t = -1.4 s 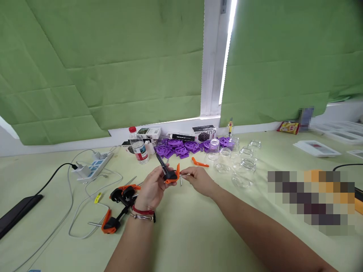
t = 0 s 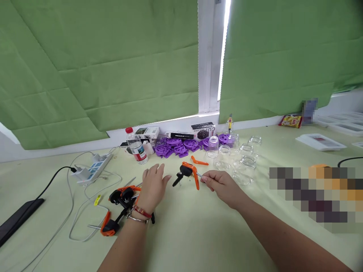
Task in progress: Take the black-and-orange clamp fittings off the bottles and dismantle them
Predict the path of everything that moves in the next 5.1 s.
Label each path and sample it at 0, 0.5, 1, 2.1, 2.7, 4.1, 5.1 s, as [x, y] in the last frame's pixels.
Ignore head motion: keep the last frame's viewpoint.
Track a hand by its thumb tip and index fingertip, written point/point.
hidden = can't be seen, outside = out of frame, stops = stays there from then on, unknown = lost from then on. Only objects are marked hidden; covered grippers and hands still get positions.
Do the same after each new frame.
black clamp body with metal rod: [160, 177] [152, 181] stops
black clamp fitting with metal rod: [186, 171] [176, 181] [184, 191] [185, 179] [187, 180] [188, 181] [157, 165]
orange plastic lever: [194, 170] [186, 180] [188, 183] [183, 176] hidden hidden [154, 159]
black plastic handle piece: [178, 180] [178, 206] [200, 219] [193, 192] [194, 195] [193, 186] hidden
left hand: [168, 176]/[167, 165] [183, 178]/[181, 175] [187, 184]/[190, 177] [200, 202]/[184, 168] [197, 196]/[188, 167] [197, 193]/[188, 170] [178, 182]/[165, 162]
right hand: [203, 177]/[204, 186] [201, 180]/[196, 182] [195, 182]/[193, 190] [192, 188]/[193, 200] [191, 188]/[192, 198] [197, 187]/[189, 189] [196, 198]/[187, 189]

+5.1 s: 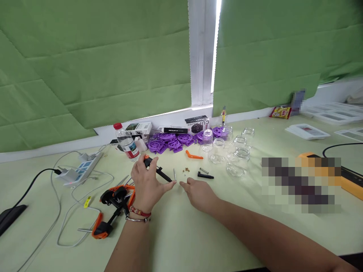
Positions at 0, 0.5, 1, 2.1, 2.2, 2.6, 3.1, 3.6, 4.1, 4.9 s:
black clamp fitting with metal rod: [149, 163] [143, 164] [160, 170] [162, 181] stops
orange plastic lever: [146, 157] [139, 158] [157, 164] [157, 187] stops
black plastic handle piece: hidden hidden [188, 189] [199, 185] [197, 186] [196, 185] [201, 182] [200, 178] [208, 176] [208, 176]
left hand: [172, 179]/[158, 159] [170, 177]/[153, 163] [184, 184]/[169, 172] [191, 192]/[193, 183] [194, 190]/[196, 185] [190, 183]/[194, 184] [184, 182]/[185, 180] [186, 181]/[187, 180] [186, 182]/[188, 181] [189, 184]/[190, 182]
right hand: [191, 193]/[182, 185] [188, 196]/[176, 186] [185, 181]/[183, 193] [205, 184]/[213, 191] [203, 183]/[211, 192] [203, 183]/[211, 190] [206, 178]/[215, 189] [204, 181]/[211, 184] [215, 178]/[212, 177] [215, 173]/[210, 168]

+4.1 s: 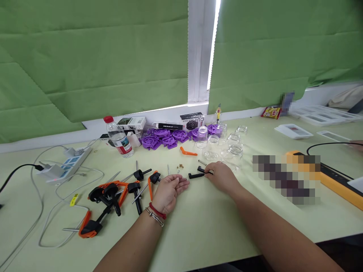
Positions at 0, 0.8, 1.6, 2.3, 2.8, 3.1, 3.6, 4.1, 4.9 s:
small metal spring: hidden hidden [194, 180] [205, 165] hidden hidden hidden [200, 158] hidden
left hand: [180, 178]/[181, 177] [182, 180]/[184, 179] [188, 179]/[188, 178] [190, 181]/[188, 177] [188, 181]/[186, 177] stops
right hand: [209, 174]/[205, 173] [208, 170]/[203, 164] [192, 182]/[188, 182] [209, 164]/[205, 166] [203, 162]/[197, 163] [202, 160]/[196, 159] [203, 159]/[196, 160] [204, 159]/[197, 158] [200, 161]/[197, 159]

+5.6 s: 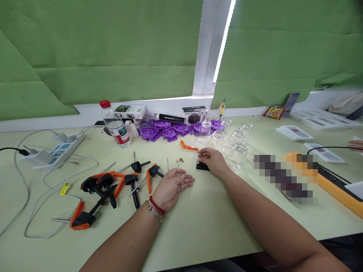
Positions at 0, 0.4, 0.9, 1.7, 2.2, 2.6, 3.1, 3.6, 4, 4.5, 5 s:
small metal spring: hidden [208, 148] [204, 158] [208, 158] [209, 157] [210, 157] hidden hidden hidden [213, 160] [211, 160]
left hand: [187, 176]/[185, 172] [187, 176]/[185, 172] [187, 176]/[184, 172] [194, 161]/[199, 166] [193, 158]/[195, 162] [199, 158]/[203, 162] [199, 155]/[201, 159] [206, 156]/[208, 156] [206, 158]/[207, 159] [204, 158]/[206, 161] [203, 157]/[205, 156]
right hand: [199, 159]/[199, 154] [208, 153]/[204, 148] [206, 159]/[205, 162] [217, 165]/[209, 165] [215, 170]/[207, 167] [215, 170]/[207, 164] [214, 170]/[209, 165] [215, 171]/[208, 164] [216, 170]/[211, 167] [217, 171]/[216, 170] [214, 170]/[213, 167]

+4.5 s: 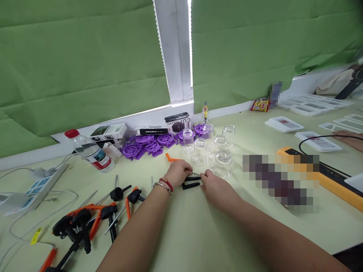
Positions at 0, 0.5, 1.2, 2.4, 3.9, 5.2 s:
black clamp fitting with metal rod: [134, 196] [134, 196] [134, 197] [150, 209] [134, 199] [99, 199]
orange plastic lever: [128, 206] [128, 206] [127, 203] [140, 218] [128, 220] [155, 175]
left hand: [190, 172]/[193, 174] [186, 172]/[190, 170] [128, 208]/[128, 202] [151, 222]/[151, 206] [133, 211]/[132, 192] [84, 205]/[93, 199]
right hand: [204, 185]/[203, 184] [201, 185]/[200, 181] [181, 210]/[176, 202] [153, 220]/[165, 224] [150, 191]/[151, 195] [163, 171]/[168, 179]

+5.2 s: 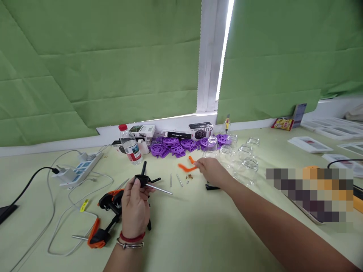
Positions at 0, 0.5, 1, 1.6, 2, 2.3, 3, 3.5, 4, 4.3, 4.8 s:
black clamp fitting with metal rod: [142, 181] [149, 183] [148, 169] [155, 170] [152, 173] stops
black-and-orange clamp fitting: [142, 198] [142, 198] [142, 198] [142, 198] [142, 198] [142, 198] [172, 195] [189, 203] [187, 200] stops
orange plastic lever: [187, 169] [194, 163] stops
left hand: [139, 180]/[142, 178] [148, 180]/[150, 180] [125, 181]/[126, 179] [115, 188]/[110, 184] [115, 189]/[110, 185] [116, 189]/[111, 184] [182, 218]/[173, 182] [210, 245]/[193, 192] [202, 218]/[189, 188] [201, 214]/[187, 188] [201, 213]/[185, 187]
right hand: [195, 166]/[198, 175] [199, 157]/[201, 161] [163, 187]/[165, 193] [170, 162]/[167, 164] [169, 162]/[164, 163] [150, 177]/[154, 177] [180, 211]/[185, 214] [189, 216]/[198, 221] [198, 213]/[196, 217] [201, 207]/[192, 208] [200, 206]/[190, 206]

